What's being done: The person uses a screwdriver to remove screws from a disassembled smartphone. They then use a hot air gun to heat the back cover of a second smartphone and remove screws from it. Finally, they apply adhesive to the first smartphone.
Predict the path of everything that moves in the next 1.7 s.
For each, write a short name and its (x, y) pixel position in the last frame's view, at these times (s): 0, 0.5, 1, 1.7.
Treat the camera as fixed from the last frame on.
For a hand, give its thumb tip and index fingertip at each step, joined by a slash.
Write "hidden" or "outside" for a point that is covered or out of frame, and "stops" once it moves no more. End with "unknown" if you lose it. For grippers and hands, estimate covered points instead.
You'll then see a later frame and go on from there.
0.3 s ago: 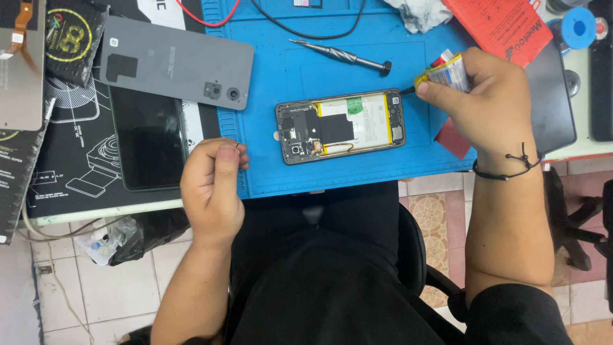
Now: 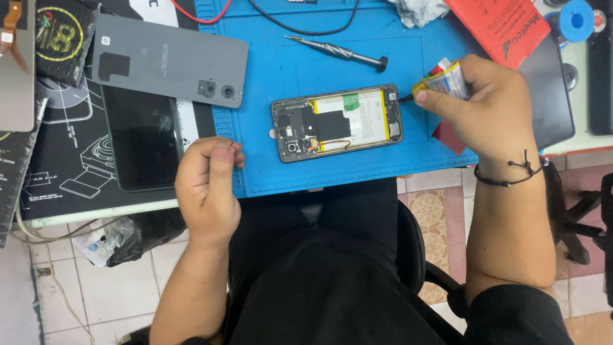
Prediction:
yellow and white adhesive tube: (442, 83) (444, 105) (443, 123) (436, 125)
right hand: (421, 99)/(443, 93) (422, 120)/(447, 121) (422, 137)/(450, 133) (413, 140)/(434, 134)

